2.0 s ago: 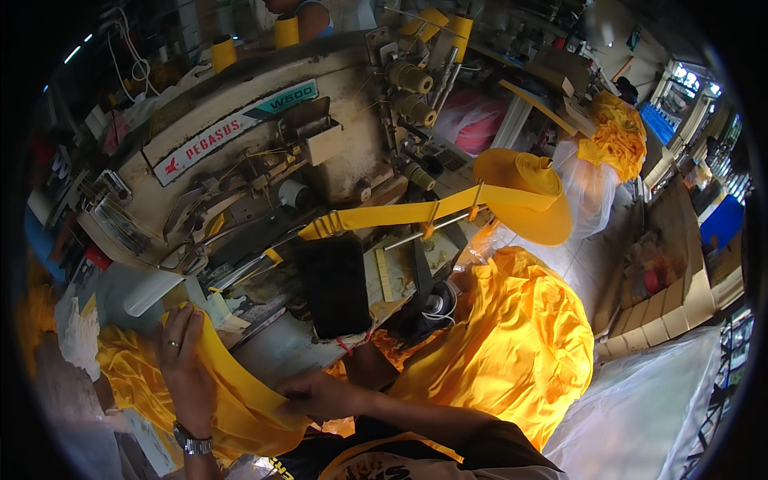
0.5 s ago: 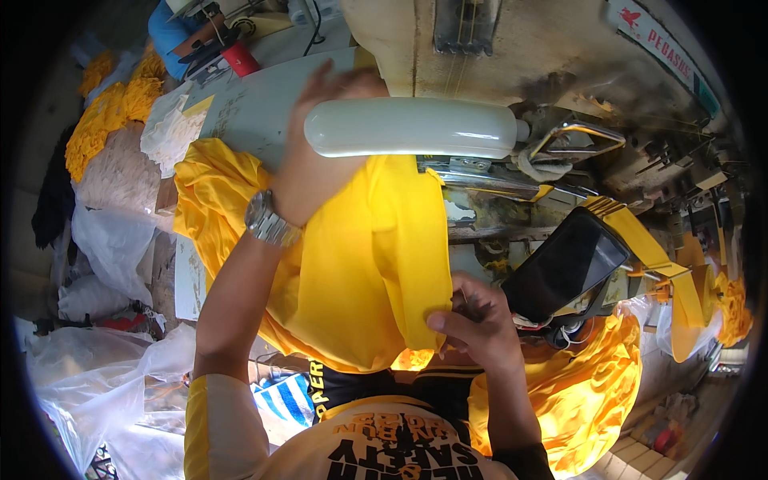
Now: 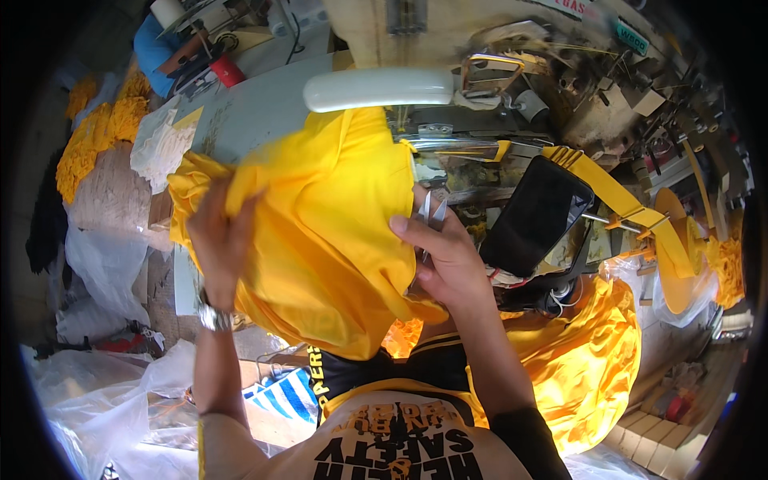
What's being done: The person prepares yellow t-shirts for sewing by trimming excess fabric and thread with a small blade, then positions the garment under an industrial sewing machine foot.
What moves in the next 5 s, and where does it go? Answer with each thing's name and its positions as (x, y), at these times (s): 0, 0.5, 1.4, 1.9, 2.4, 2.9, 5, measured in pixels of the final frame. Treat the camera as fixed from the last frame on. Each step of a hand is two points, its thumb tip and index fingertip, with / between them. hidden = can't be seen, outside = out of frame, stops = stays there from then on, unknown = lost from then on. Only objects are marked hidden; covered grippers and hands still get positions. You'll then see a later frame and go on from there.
yellow t-shirt: (318, 234) (292, 216) (332, 222) (324, 207) (291, 219) (276, 218) (283, 277)
small metal thread snips: (431, 216) (442, 227) (453, 230) (455, 226) (441, 216) (435, 218) (450, 218)
left hand: (265, 201)/(259, 185) (384, 222)/(397, 194) (367, 130)/(365, 111) (347, 68)/(345, 56) (360, 360)/(374, 339) (371, 188)/(394, 164) (303, 473)/(323, 471)
right hand: (395, 218)/(383, 189) (407, 226)/(409, 237) (409, 230)/(414, 225) (413, 221)/(415, 217) (403, 220)/(405, 215) (404, 211)/(417, 183) (416, 213)/(422, 221)

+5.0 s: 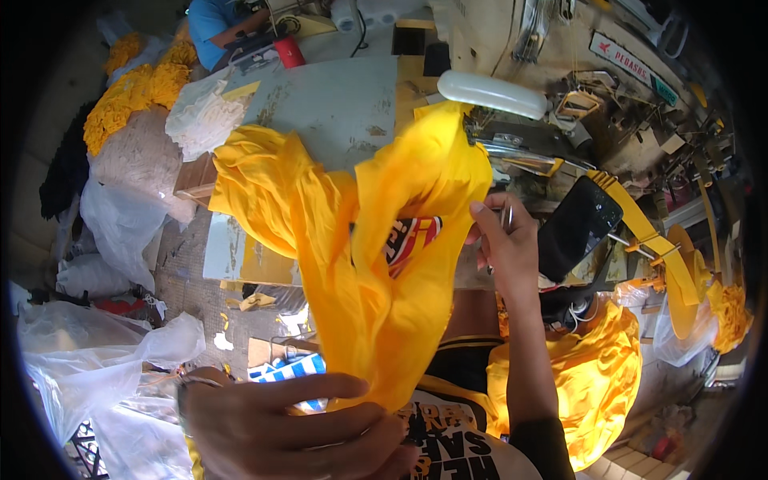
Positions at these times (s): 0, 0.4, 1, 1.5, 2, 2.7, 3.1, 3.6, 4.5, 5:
yellow t-shirt: (360, 240) (361, 200) (385, 224) (383, 214) (389, 183) (405, 143) (367, 142) (368, 133) (322, 143) (298, 179)
small metal thread snips: (505, 218) (465, 271) hidden hidden (501, 250) (508, 221) (504, 220) (512, 214) (449, 236) (481, 155)
left hand: (352, 443)/(383, 437) (369, 241)/(418, 232) (326, 273)/(336, 224) (323, 252)/(299, 209) (332, 198)/(294, 150) (322, 137)/(351, 90) (432, 217)/(470, 205) (429, 211)/(463, 187) (420, 132)/(427, 112) (381, 184)/(396, 160)
right hand: (477, 209)/(479, 217) (437, 264)/(438, 269) (451, 317)/(452, 321) (467, 270)/(463, 274) (469, 243)/(469, 253) (473, 213)/(471, 219) (473, 209)/(470, 212) (479, 193)/(479, 191) (436, 241)/(455, 168) (466, 174)/(480, 167)

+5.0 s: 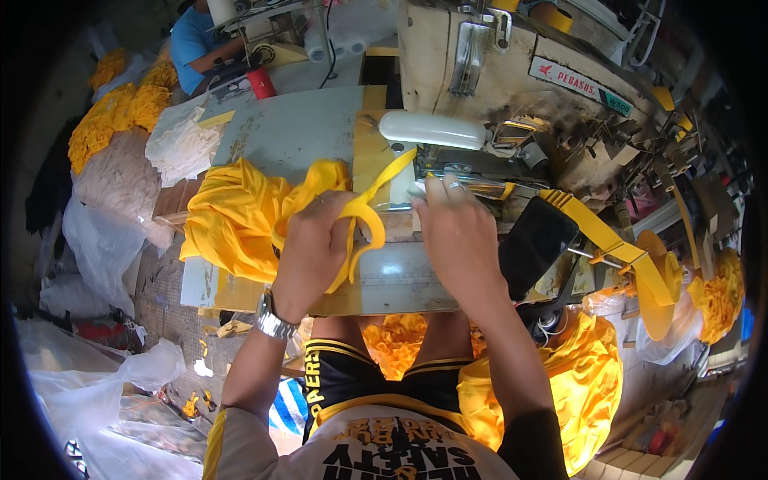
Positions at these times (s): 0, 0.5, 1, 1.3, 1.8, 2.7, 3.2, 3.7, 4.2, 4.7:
yellow t-shirt: (264, 216) (277, 236) (273, 249) (272, 246) (274, 247) (279, 248) stops
small metal thread snips: (432, 186) (400, 166) (455, 316) (452, 314) (445, 301) (417, 296) (412, 295) (422, 295) stops
left hand: (339, 219)/(353, 196) (348, 308)/(366, 276) (406, 342)/(430, 286) (412, 282)/(407, 274) (392, 284)/(391, 277) (388, 283)/(389, 276) (394, 285)/(395, 281) (402, 286)/(400, 284) (400, 285)/(398, 283) unknown
right hand: (418, 205)/(431, 197) (379, 208)/(394, 193) (419, 318)/(425, 310) (423, 309)/(430, 294) (431, 307)/(441, 272) (413, 303)/(421, 277) (414, 300)/(422, 279) (423, 301)/(426, 284) stops

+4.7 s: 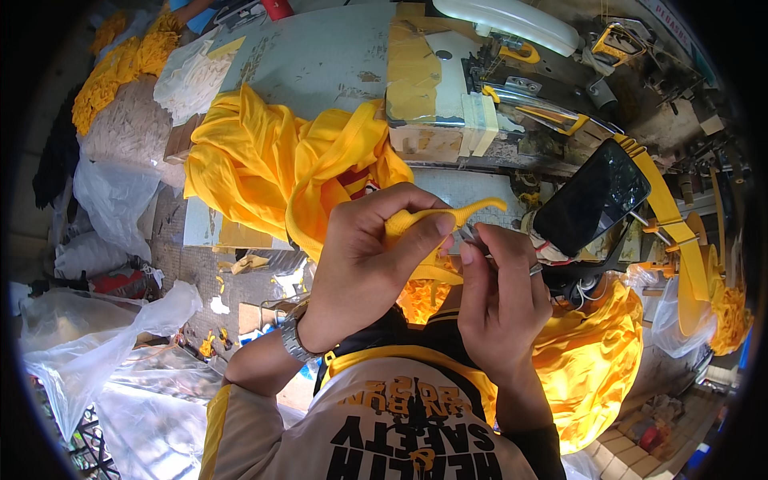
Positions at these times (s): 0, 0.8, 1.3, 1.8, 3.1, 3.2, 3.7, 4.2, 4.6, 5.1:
right hand: (471, 249)/(481, 226) (463, 247)/(471, 227) (473, 244)/(481, 223) (472, 246)/(481, 225) (476, 238)/(480, 218) (476, 234)/(480, 214) (476, 244)/(485, 223) (463, 252)/(479, 227) (461, 256)/(475, 234) (473, 247)/(489, 225)

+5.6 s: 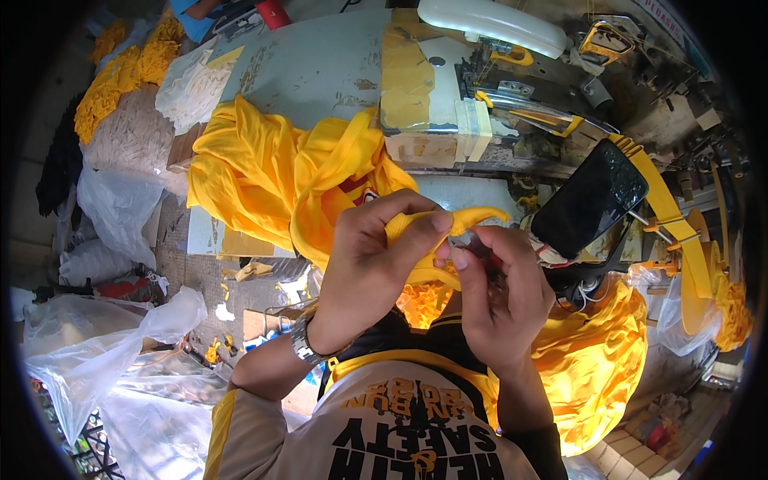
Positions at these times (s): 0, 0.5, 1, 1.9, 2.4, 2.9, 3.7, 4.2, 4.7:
yellow t-shirt: (293, 178) (296, 178) (294, 180) (298, 183) (301, 184) (301, 184) (299, 186) (301, 186) (303, 165)
small metal thread snips: (466, 242) (456, 298) (474, 288) (438, 290) (456, 272) (455, 277) (458, 284) (481, 267) (670, 380)
left hand: (443, 220)/(446, 226) (439, 221)/(444, 230) (453, 250)/(445, 249) (428, 278)/(440, 250) (418, 286)/(443, 246) (421, 285)/(447, 250) (441, 245)/(428, 261) (427, 274)/(424, 254) (337, 209)/(329, 147)
right hand: (457, 253)/(475, 232) (428, 308)/(442, 283) (444, 311)/(456, 290) (429, 313)/(428, 288) (468, 283)/(473, 265) (462, 286)/(471, 268) (435, 290)/(449, 273) (445, 262)/(455, 253) (703, 371)/(704, 366)

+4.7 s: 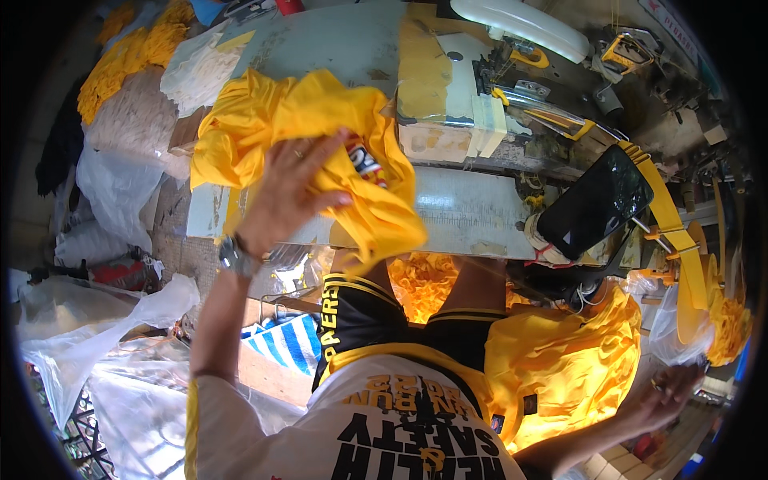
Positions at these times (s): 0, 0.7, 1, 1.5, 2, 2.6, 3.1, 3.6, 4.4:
yellow t-shirt: (312, 150) (274, 126) (321, 167) (337, 171) (330, 178) (324, 180) (332, 181) (327, 165) (292, 137)
small metal thread snips: (662, 386) (464, 233) (545, 280) (635, 343) (624, 352) (613, 313) (683, 329) (455, 288) (398, 201)
left hand: (344, 197)/(340, 134) (297, 180)/(298, 163) (310, 197)/(305, 183) (423, 271)/(429, 253) (385, 277)/(388, 270) (392, 290)/(399, 264) (381, 291)/(412, 254) (367, 260)/(381, 259) (267, 192)/(282, 193)
right hand: (695, 380)/(696, 375) (433, 245)/(425, 236) (652, 331)/(646, 323) (631, 327)/(618, 329) (600, 348)/(582, 346) (596, 298)/(582, 301) (686, 322)/(686, 318) (441, 294)/(428, 269) (363, 211)/(346, 206)

